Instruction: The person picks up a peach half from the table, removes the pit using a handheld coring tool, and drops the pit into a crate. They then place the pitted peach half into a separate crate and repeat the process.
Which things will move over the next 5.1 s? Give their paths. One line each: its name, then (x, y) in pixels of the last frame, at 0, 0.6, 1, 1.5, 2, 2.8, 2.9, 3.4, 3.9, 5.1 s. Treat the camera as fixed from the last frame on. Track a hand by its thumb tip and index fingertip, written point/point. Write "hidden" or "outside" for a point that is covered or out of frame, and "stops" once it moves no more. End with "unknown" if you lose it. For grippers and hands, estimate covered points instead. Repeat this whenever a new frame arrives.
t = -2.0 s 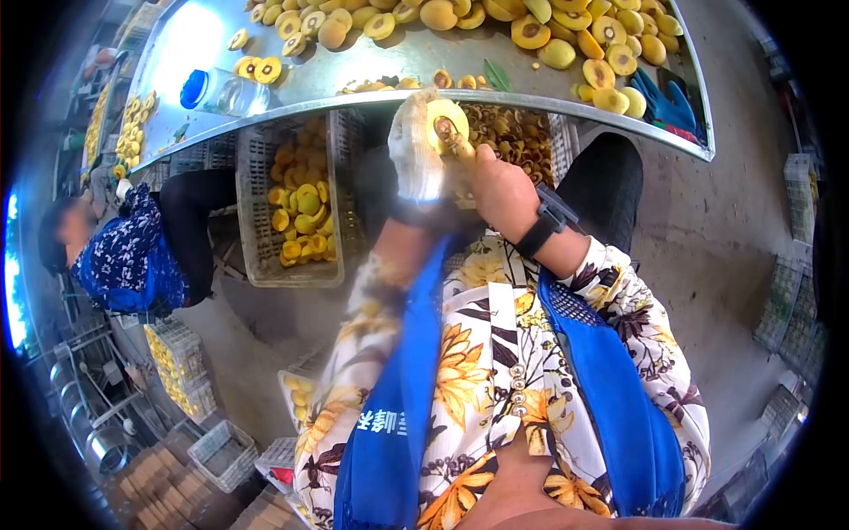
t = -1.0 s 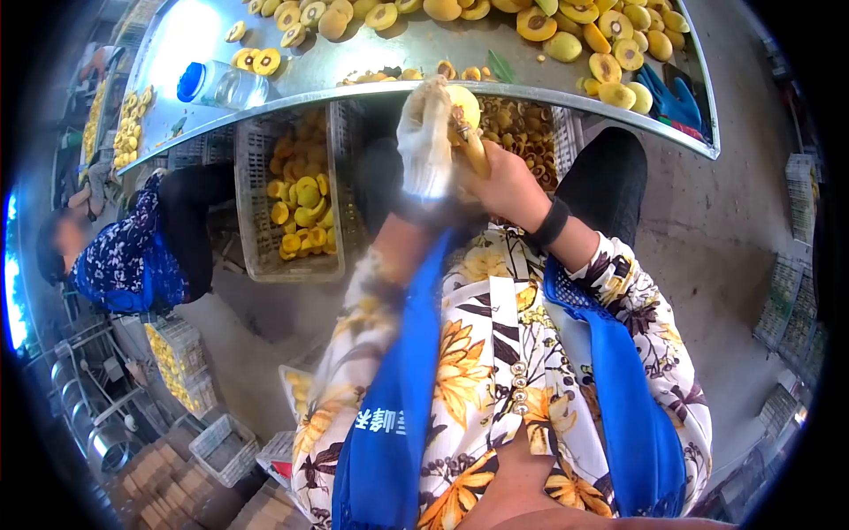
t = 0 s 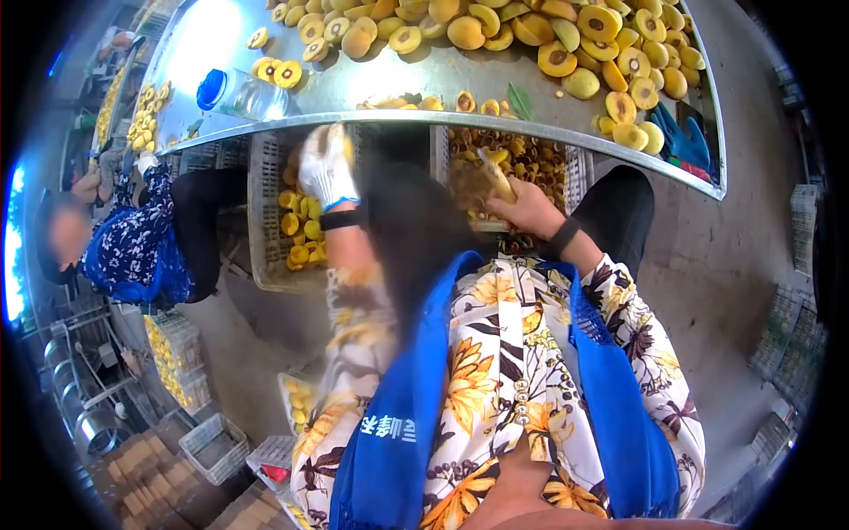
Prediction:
wooden-handled coring tool: (495, 176) (536, 170) (516, 95) (492, 159) (487, 176) (478, 182) (478, 181) (495, 185) (513, 186) (493, 162)
yellow peach half: hidden (431, 28) (479, 108) (474, 135) (486, 147) (481, 149) (478, 144) (357, 152) hidden hidden
yellow peach half: hidden hidden hidden hidden hidden hidden hidden hidden (481, 19) (485, 133)
left hand: (338, 127)/(331, 129) (436, 39)/(427, 28) (491, 123)/(474, 89) (452, 118)/(461, 115) (475, 122)/(486, 122) (471, 119)/(479, 124) (465, 118)/(475, 122) (328, 131)/(355, 132) (500, 43)/(464, 14) (468, 113)/(471, 107)
right hand: (489, 205)/(490, 194) (525, 188)/(536, 166) (501, 117)/(494, 112) (492, 183)/(506, 172) (487, 197)/(499, 188) (471, 219)/(468, 210) (472, 218)/(468, 207) (500, 204)/(502, 189) (513, 202)/(514, 184) (489, 187)/(506, 183)

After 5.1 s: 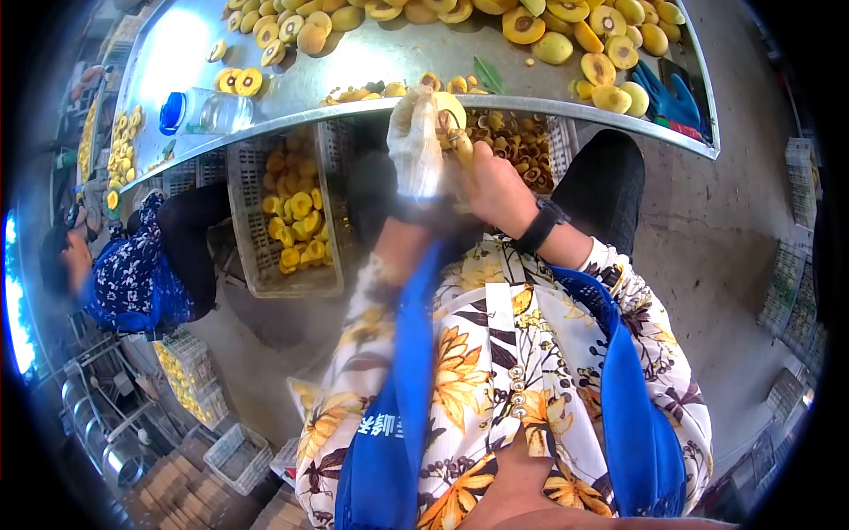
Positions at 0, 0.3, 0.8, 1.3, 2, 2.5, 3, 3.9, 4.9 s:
wooden-handled coring tool: (460, 144) (461, 142) (458, 164) (471, 189) (529, 146) (477, 112) (458, 152) (451, 170) (456, 174)
yellow peach half: (447, 115) (450, 112) (457, 129) (295, 181) hidden hidden hidden hidden hidden
yellow peach half: hidden hidden hidden hidden (364, 19) (438, 114) (442, 128) (444, 139) hidden
yellow peach half: hidden hidden hidden hidden hidden (350, 44) (350, 44) (350, 44) (311, 27)
left hand: (425, 97)/(429, 90) (424, 92)/(435, 88) (431, 99)/(448, 98) (273, 150)/(279, 153) (370, 17)/(363, 16) (398, 96)/(424, 86) (397, 106)/(432, 100) (417, 103)/(436, 111) (342, 49)/(317, 29)
right hand: (460, 171)/(477, 164) (459, 172)/(475, 164) (461, 198)/(461, 196) (466, 201)/(466, 190) (518, 164)/(528, 147) (459, 122)/(459, 114) (460, 175)/(474, 160) (442, 197)/(447, 193) (458, 190)/(456, 174)

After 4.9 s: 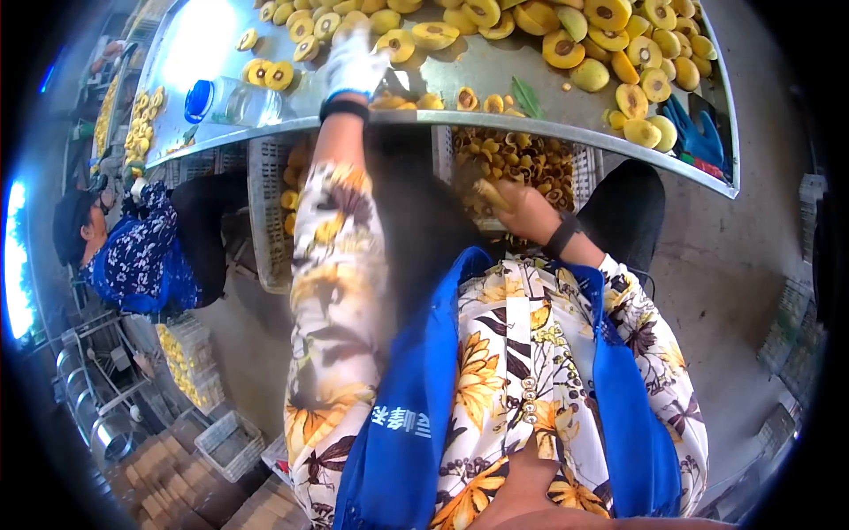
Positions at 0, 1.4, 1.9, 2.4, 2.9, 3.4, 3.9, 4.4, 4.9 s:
wooden-handled coring tool: (490, 195) (487, 184) (481, 200) (478, 200) (507, 194) (543, 152) (502, 152) (494, 188) (488, 196)
yellow peach half: (354, 28) (473, 160) (470, 170) (477, 174) hidden hidden hidden hidden hidden
yellow peach half: (394, 46) (394, 46) (394, 46) (394, 46) (394, 46) (473, 46) (470, 165) (470, 160) (480, 169)
left hand: (385, 55)/(360, 31) (434, 130)/(471, 132) (448, 131)/(471, 137) (457, 131)/(481, 148) (369, 74)/(353, 65) (479, 65)/(468, 33) (422, 144)/(456, 134) (425, 146)/(452, 137) (458, 136)/(476, 140)
right hand: (491, 211)/(489, 194) (487, 212)/(501, 199) (476, 225)/(477, 217) (478, 241)/(470, 231) (502, 211)/(509, 205) (527, 165)/(524, 155) (483, 166)/(491, 161) (486, 211)/(507, 197) (485, 217)/(495, 206)

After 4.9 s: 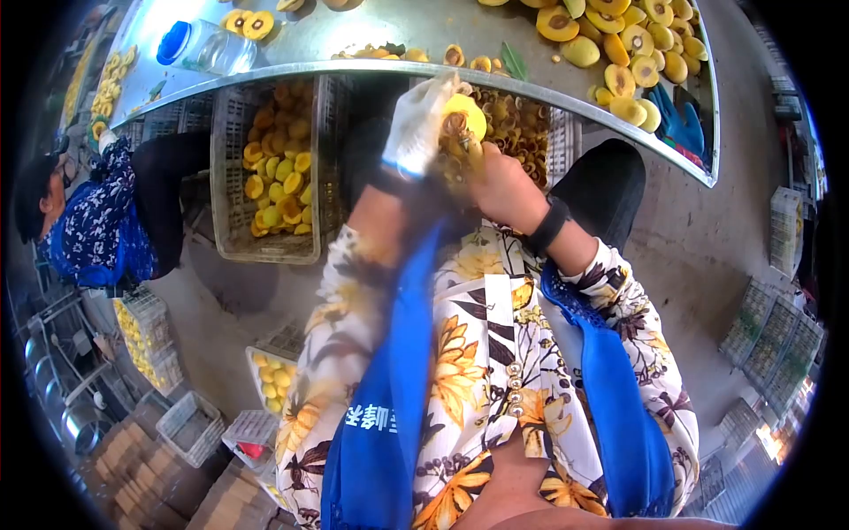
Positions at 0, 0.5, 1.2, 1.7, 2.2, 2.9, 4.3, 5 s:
wooden-handled coring tool: (468, 148) (463, 149) (460, 145) (468, 152) (488, 157) (556, 93) hidden (472, 130)
yellow peach half: (462, 121) (457, 119) (460, 115) (383, 109) hidden hidden hidden hidden
yellow peach half: hidden hidden hidden hidden hidden (478, 10) (470, 107) (460, 111)
left hand: (445, 78)/(462, 87) (437, 83)/(455, 87) (435, 77)/(460, 87) (329, 93)/(380, 85) (368, 12)/outside (475, 28)/outside (467, 96)/(483, 92) (425, 96)/(446, 81)
right hand: (464, 170)/(475, 159) (458, 177)/(459, 174) (455, 183)/(451, 178) (470, 178)/(472, 171) (475, 160)/(481, 160) (536, 96)/(529, 100) (492, 137)/(498, 123) (465, 162)/(476, 160)

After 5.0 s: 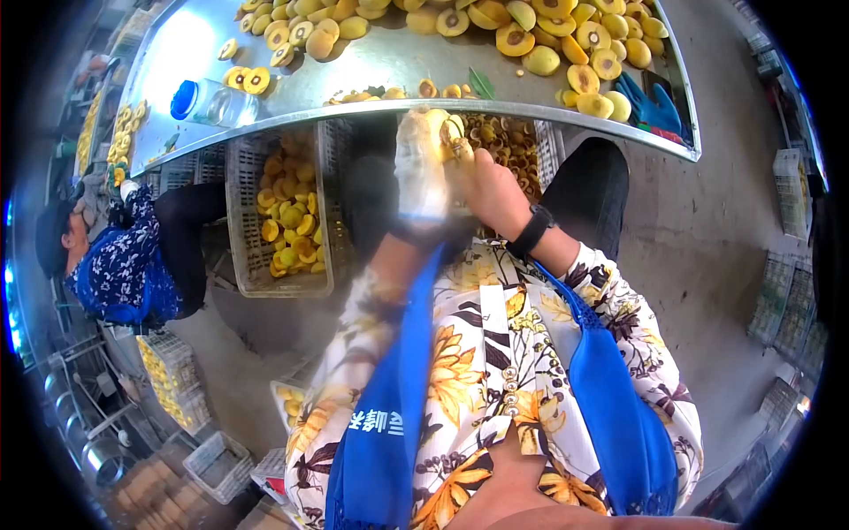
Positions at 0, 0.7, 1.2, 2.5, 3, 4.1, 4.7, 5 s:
wooden-handled coring tool: (460, 148) (449, 170) (444, 180) (523, 100) (479, 154) (456, 169) (460, 176) (479, 164)
yellow peach half: (444, 132) (441, 144) (355, 138) hidden hidden hidden hidden hidden
yellow peach half: (452, 21) (452, 21) (452, 21) (490, 118) (442, 137) (451, 145) (387, 128) hidden
left hand: (413, 123)/(430, 109) (413, 109)/(439, 117) (338, 118)/(364, 119) (469, 110)/(465, 95) (413, 106)/(443, 107) (433, 108)/(451, 119) (368, 101)/(400, 108) (360, 87)/(346, 80)
right hand: (458, 177)/(469, 174) (443, 199)/(446, 197) (448, 210)/(449, 207) (501, 121)/(484, 124) (475, 172)/(491, 160) (450, 197)/(453, 195) (458, 203)/(454, 203) (477, 186)/(478, 187)

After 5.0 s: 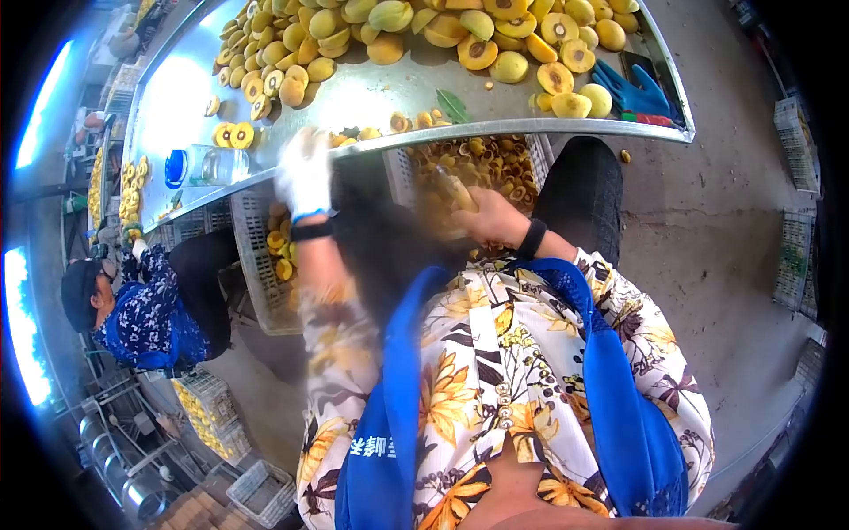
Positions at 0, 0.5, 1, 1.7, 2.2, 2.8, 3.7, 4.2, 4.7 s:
wooden-handled coring tool: (456, 192) (513, 195) (468, 140) (466, 166) (461, 179) (459, 183) (463, 189) (454, 211) (449, 249)
yellow peach half: (478, 50) (479, 57) (471, 157) (448, 188) (427, 174) (442, 169) (449, 170) (448, 186) (396, 206)
left hand: (328, 139)/(315, 133) (496, 70)/(490, 57) (473, 151)/(467, 127) (426, 158)/(449, 155) (402, 152)/(421, 140) (429, 155)/(430, 143) (428, 146)/(444, 143) (423, 159)/(441, 164) (361, 193)/(397, 191)
right hand: (457, 215)/(459, 215) (506, 211)/(509, 206) (468, 180)/(474, 127) (458, 184)/(460, 162) (451, 202)/(471, 184) (461, 206)/(475, 198) (457, 213)/(468, 204) (452, 236)/(455, 237) (453, 281)/(448, 278)

